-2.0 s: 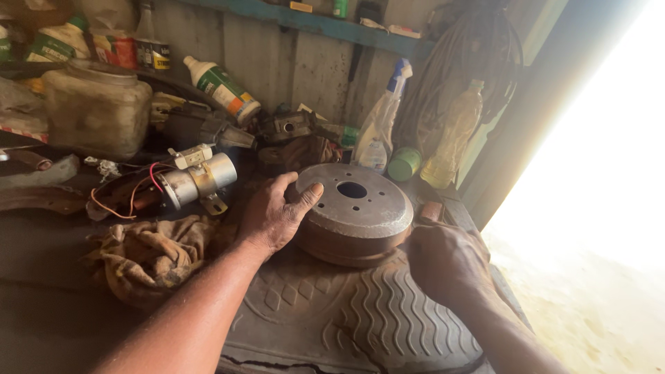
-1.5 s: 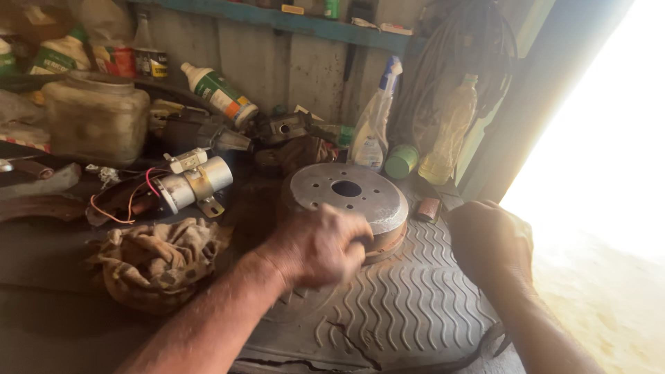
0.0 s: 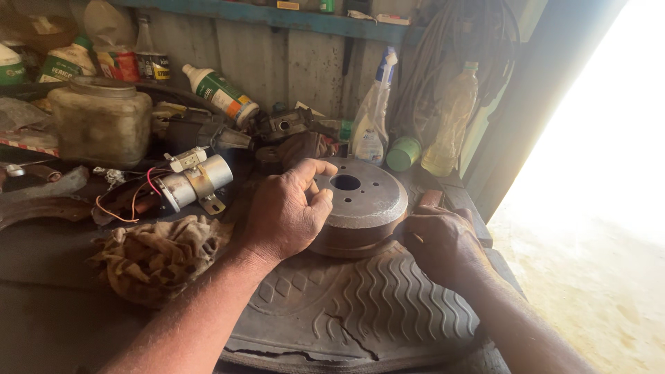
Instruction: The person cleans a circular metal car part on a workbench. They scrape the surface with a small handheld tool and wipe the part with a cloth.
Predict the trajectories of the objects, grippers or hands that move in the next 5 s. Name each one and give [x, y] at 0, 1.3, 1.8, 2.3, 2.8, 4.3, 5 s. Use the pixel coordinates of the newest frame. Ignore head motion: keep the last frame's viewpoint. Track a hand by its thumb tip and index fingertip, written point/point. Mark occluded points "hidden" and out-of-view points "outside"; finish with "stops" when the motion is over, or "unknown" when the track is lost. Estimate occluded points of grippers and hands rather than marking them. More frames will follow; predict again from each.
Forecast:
small metal scraper: hidden hidden [419, 229] [412, 218] [403, 229] hidden hidden
left hand: [328, 191]/[333, 171] [324, 190]/[324, 169] [315, 192]/[316, 172] [322, 203]/[320, 186] [321, 203]/[320, 187] [317, 201]/[314, 185] [314, 192]/[306, 177]
right hand: [402, 234]/[401, 235] [401, 236]/[393, 238] [427, 228]/[422, 222] [424, 218]/[415, 221] [421, 230]/[416, 238] [400, 245]/[397, 255] [419, 230]/[412, 238]

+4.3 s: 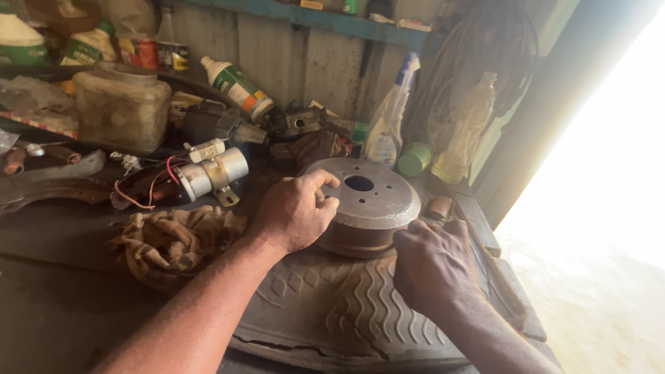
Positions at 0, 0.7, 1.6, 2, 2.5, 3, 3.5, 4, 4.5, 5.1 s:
round metal brake drum: [359, 205] [362, 206] [367, 210] [378, 208] [352, 201] stops
small metal scraper: hidden hidden [447, 219] [454, 222] [434, 214] [423, 229] [417, 223] [419, 220] hidden hidden
left hand: [336, 201]/[333, 186] [334, 192]/[327, 177] [384, 254]/[377, 194] [421, 242]/[397, 190] [408, 231]/[371, 178] [374, 207]/[354, 186] stops
right hand: [415, 251]/[411, 260] [435, 237]/[427, 245] [469, 214]/[462, 221] [473, 218]/[457, 219] [450, 221]/[441, 218] [432, 226]/[432, 226] [428, 226]/[422, 223] [433, 219]/[428, 219] [435, 222]/[431, 234] [426, 235]/[424, 240]

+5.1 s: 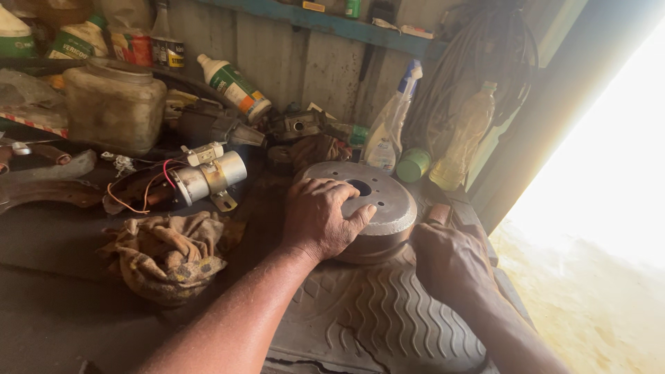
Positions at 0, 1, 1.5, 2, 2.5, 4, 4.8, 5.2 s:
right hand: [426, 241]/[423, 246] [433, 228]/[431, 231] [428, 250]/[423, 254] [415, 244]/[428, 250] [424, 247]/[425, 244] [403, 250]/[404, 261] [426, 234]/[425, 249] [397, 252]/[401, 262]

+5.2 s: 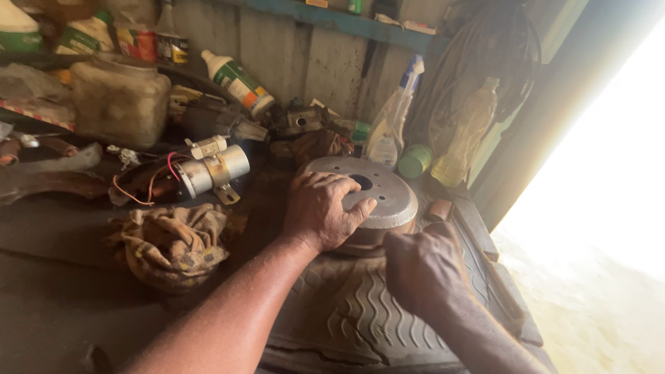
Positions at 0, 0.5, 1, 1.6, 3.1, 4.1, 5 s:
right hand: [398, 247]/[401, 258] [429, 226]/[429, 220] [430, 227]/[416, 222] [414, 252]/[406, 246] [399, 254]/[388, 250] [436, 233]/[441, 235] [432, 237]/[433, 234]

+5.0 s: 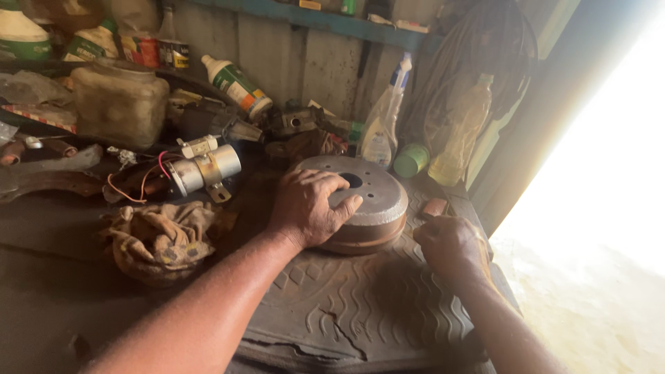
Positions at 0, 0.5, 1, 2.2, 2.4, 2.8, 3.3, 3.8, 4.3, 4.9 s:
small metal scraper: [414, 238] [405, 227] [404, 231] [401, 233] [398, 238] [399, 234] [402, 235] [398, 236] [396, 237] [387, 242]
right hand: [420, 233]/[422, 231] [411, 226]/[413, 229] [411, 227]/[414, 229] [409, 231]/[414, 236] [404, 232]/[411, 235] [407, 235]/[416, 241] [407, 235]/[419, 244] [403, 236]/[413, 242] [398, 236]/[410, 242] [392, 237]/[405, 244]

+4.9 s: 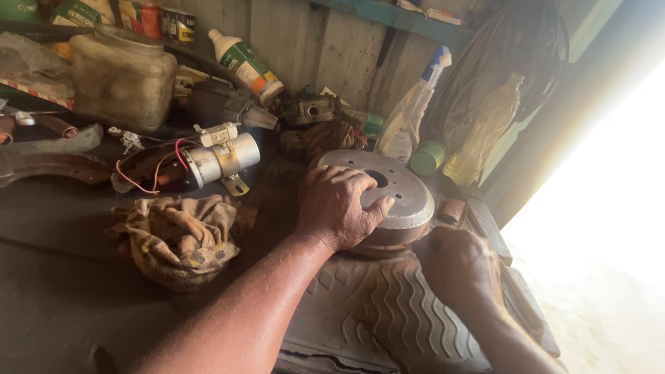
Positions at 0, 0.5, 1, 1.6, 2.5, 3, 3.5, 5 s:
small metal scraper: [412, 246] [411, 247] [417, 244] [423, 240] [437, 238] [430, 240] [423, 242] [417, 248]
left hand: [391, 201]/[373, 185] [390, 202]/[373, 187] [388, 201]/[374, 187] [387, 203]/[372, 189] [411, 241]/[379, 188] [395, 236]/[372, 187] [392, 236]/[370, 188] [390, 231]/[373, 189]
right hand: [418, 242]/[429, 249] [420, 242]/[433, 251] [418, 240]/[431, 249] [431, 236]/[432, 238] [442, 229]/[447, 232] [437, 235]/[438, 237] [432, 236]/[433, 235] [428, 239]/[434, 245]

